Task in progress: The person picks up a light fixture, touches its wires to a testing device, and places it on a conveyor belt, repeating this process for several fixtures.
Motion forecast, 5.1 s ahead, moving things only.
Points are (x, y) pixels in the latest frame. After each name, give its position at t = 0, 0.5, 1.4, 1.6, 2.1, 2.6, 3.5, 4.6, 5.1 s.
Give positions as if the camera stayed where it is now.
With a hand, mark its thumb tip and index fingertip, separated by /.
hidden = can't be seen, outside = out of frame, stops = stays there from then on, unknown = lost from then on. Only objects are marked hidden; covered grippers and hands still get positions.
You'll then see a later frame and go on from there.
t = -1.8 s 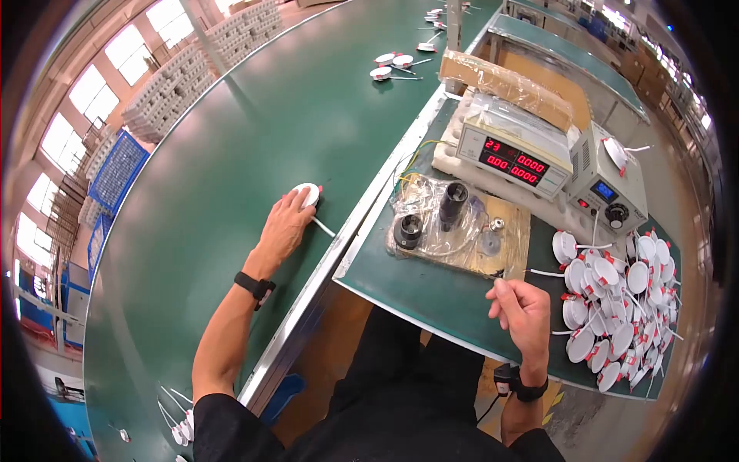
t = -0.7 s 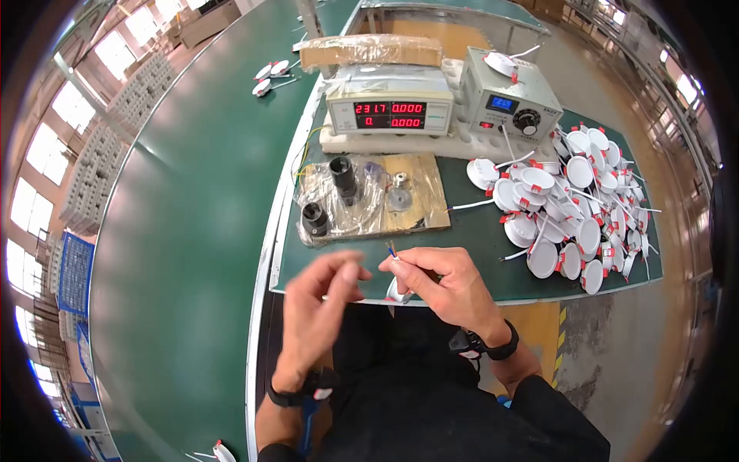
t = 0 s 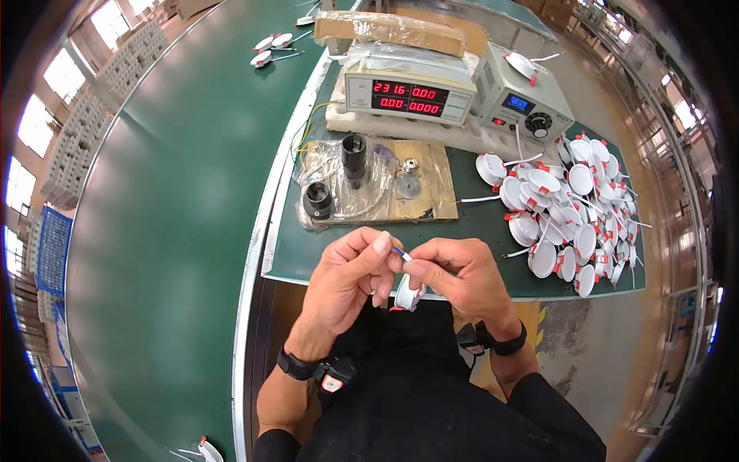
white round downlight with red clips: (408, 293) (421, 279) (434, 244) (431, 242) (434, 244) (438, 244) stops
left hand: (378, 238)/(393, 247) (413, 261)/(405, 229) (449, 245)/(451, 229) (445, 244)/(447, 227) (445, 245)/(450, 231) (447, 243)/(451, 232) (451, 249)/(451, 232) (453, 248)/(453, 235) (447, 238)/(453, 235)
right hand: (409, 268)/(402, 266) (425, 219)/(414, 232) (416, 184)/(418, 205) (413, 183)/(418, 201) (416, 185)/(420, 203) stops

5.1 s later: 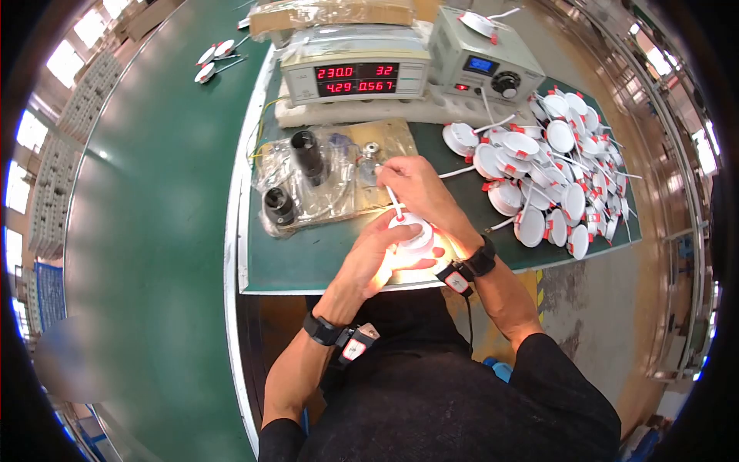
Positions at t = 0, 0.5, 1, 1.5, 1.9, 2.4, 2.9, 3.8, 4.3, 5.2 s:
white round downlight with red clips: (411, 234) (206, 453) outside hidden hidden hidden hidden hidden hidden hidden
white round downlight with red clips: (204, 73) (204, 73) (204, 73) (204, 73) (196, 87) (171, 241) (313, 370) (387, 379) (425, 380) (403, 276)
white round downlight with red clips: (207, 55) (207, 55) (207, 55) (207, 55) (197, 65) (164, 193) (169, 217) stops
white round downlight with red clips: (224, 49) (224, 49) (224, 49) (224, 49) (214, 54) (184, 176) (191, 196) stops
left hand: (419, 224)/(426, 219) (202, 439)/(197, 449) (154, 218)/(145, 202) (223, 73)/(234, 44) (241, 60)/(227, 56) (203, 213)/(192, 195) (309, 367)/(315, 320) (260, 305)/(281, 303) (351, 304)/(381, 307) (421, 285)/(428, 247)
right hand: (382, 171)/(390, 187) (417, 168)/(415, 185) (456, 209)/(456, 224) (467, 222)/(469, 227) (469, 229)/(474, 232) (469, 227)/(469, 233) (392, 305)/(379, 286) (292, 378)/(282, 344) (404, 374)/(404, 364) (405, 193)/(397, 213)

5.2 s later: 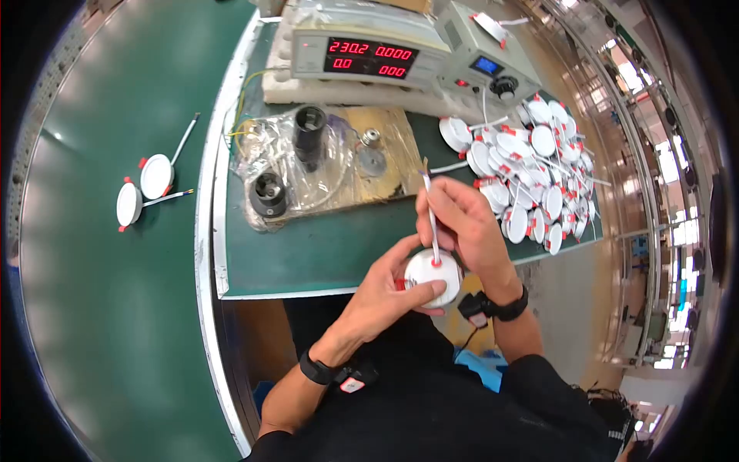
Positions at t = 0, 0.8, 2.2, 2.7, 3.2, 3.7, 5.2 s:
white round downlight with red clips: (433, 277) (439, 238) (436, 228) (440, 228) (440, 229) (441, 228) (214, 426)
left hand: (443, 284)/(440, 244) (448, 238)/(441, 218) (444, 229)/(439, 209) (445, 228)/(441, 210) (444, 226)/(441, 208) (444, 230)/(441, 209) (203, 374)/(196, 366)
right hand: (434, 189)/(421, 209) (390, 165)/(388, 186) (389, 160)/(389, 179) (389, 162)/(390, 179) (390, 162)/(390, 180) (391, 162)/(390, 181) (408, 156)/(402, 171)

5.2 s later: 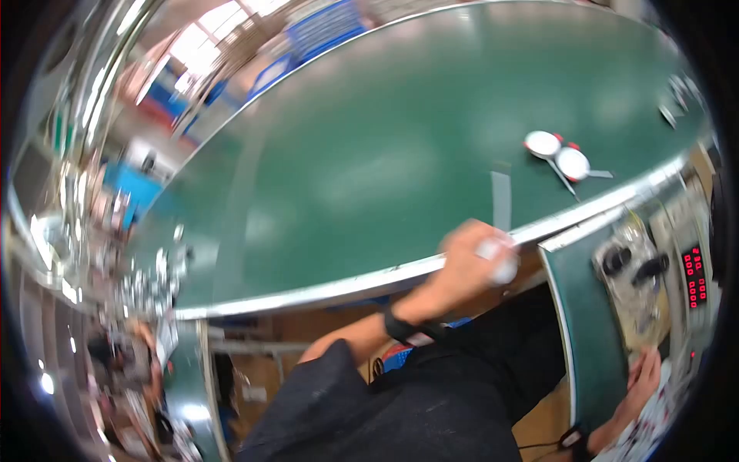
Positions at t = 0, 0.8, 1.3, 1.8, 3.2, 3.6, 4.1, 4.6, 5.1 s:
white round downlight with red clips: (498, 261) (251, 269) stops
white round downlight with red clips: (542, 143) (543, 148) (557, 330) (584, 420) (626, 382) (642, 366) (645, 372) (647, 384) (655, 382)
left hand: (503, 246)/(503, 239) (540, 171)/(551, 142) (565, 339)/(577, 325) (640, 356)/(628, 368) (612, 398)/(622, 385) (623, 393)/(627, 386) stops
right hand: (655, 349)/(645, 351) (636, 367)/(624, 369) (600, 329)/(612, 303) (613, 388)/(604, 384) (649, 339)/(637, 346) stops

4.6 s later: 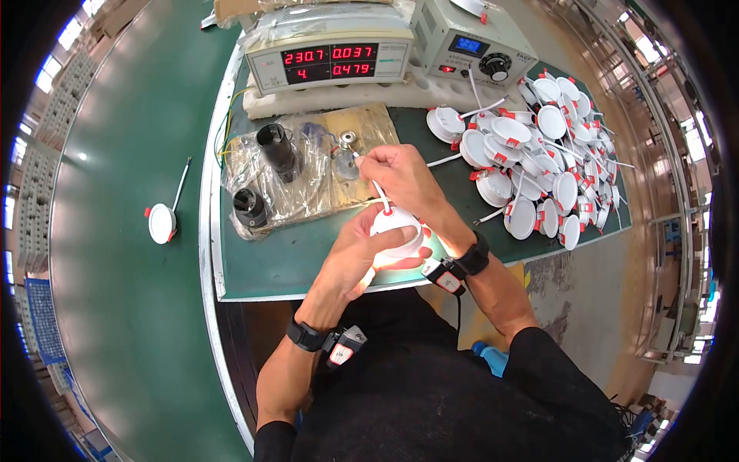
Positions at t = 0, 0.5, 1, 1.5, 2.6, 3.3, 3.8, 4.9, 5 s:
white round downlight with red clips: (396, 233) (392, 234) (399, 237) (349, 270) outside hidden hidden hidden hidden
white round downlight with red clips: (162, 223) (162, 223) (162, 223) (162, 223) (152, 231) (401, 324) (401, 312) (396, 239) (395, 237)
left hand: (414, 231)/(413, 214) (417, 230)/(415, 214) (414, 231)/(412, 214) (388, 222)/(400, 217) (162, 233)/(145, 217) (311, 268)/(328, 256) (322, 253)/(342, 248) (404, 238)/(406, 213) (404, 234)/(406, 210)
right hand: (359, 160)/(368, 183) (360, 160)/(369, 182) (359, 161)/(369, 182) (364, 164)/(376, 178) (380, 208)/(383, 224) (367, 293)/(354, 281) (367, 282)/(366, 288) (358, 170)/(364, 194) (357, 168)/(364, 192)

